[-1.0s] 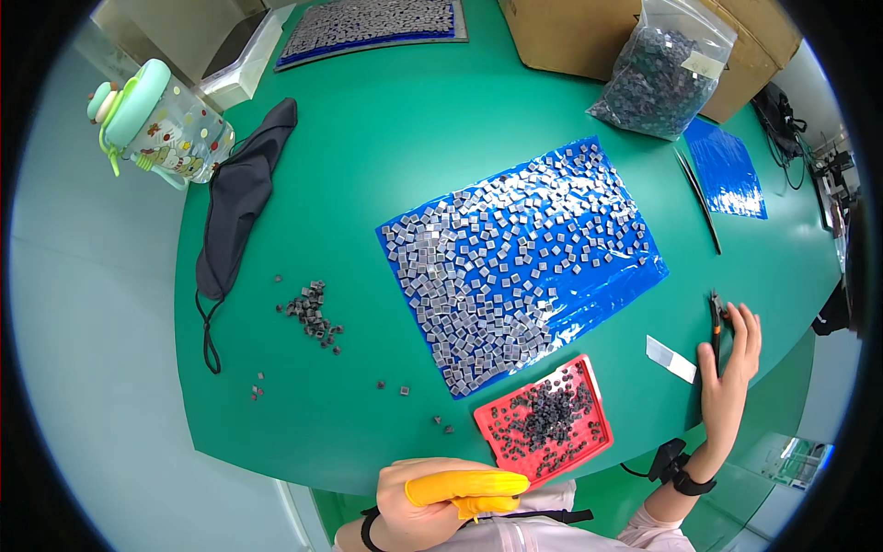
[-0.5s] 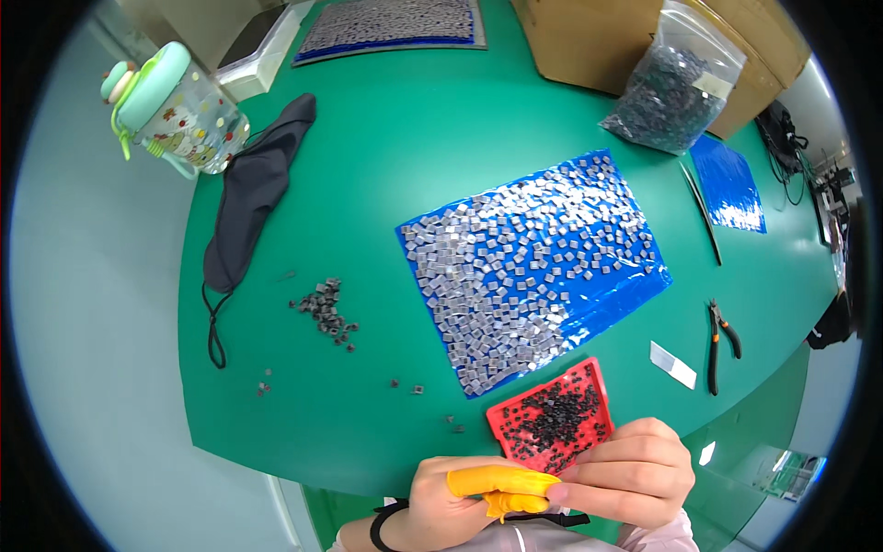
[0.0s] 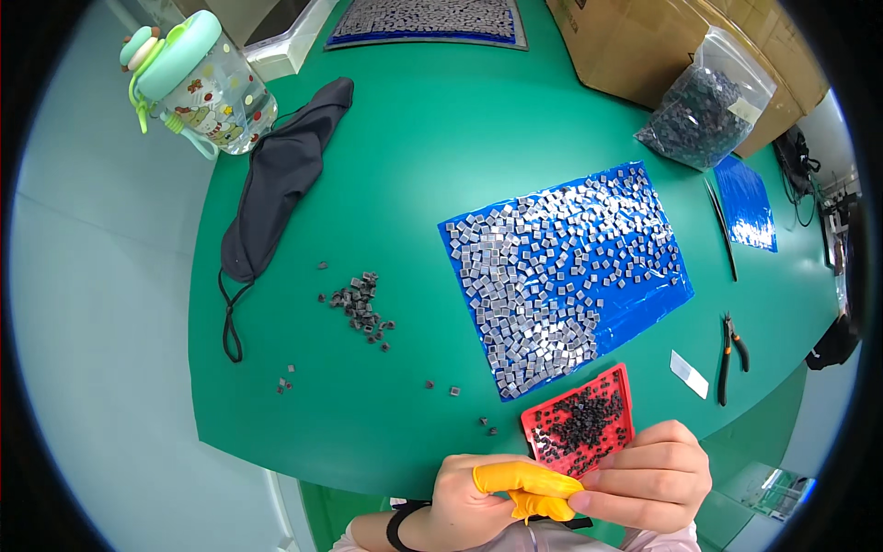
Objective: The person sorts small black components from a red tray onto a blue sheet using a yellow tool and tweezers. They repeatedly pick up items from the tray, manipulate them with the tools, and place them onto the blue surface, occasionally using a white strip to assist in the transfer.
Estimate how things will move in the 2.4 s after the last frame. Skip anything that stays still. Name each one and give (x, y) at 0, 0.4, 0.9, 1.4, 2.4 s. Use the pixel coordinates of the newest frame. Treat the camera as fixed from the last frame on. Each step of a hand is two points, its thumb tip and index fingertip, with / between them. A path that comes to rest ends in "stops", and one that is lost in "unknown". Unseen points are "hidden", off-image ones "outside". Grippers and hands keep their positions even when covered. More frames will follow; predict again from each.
small square gray component: (579, 487) (614, 436) (601, 312) (602, 319) (598, 310)
left hand: (550, 493)/(553, 482) (458, 445)/(448, 429) (434, 408)/(424, 389) (431, 419)/(434, 399) unknown
right hand: (584, 498)/(572, 498) (617, 446)/(621, 425) (613, 323)/(618, 317) (617, 329)/(625, 324) (614, 319)/(618, 309)

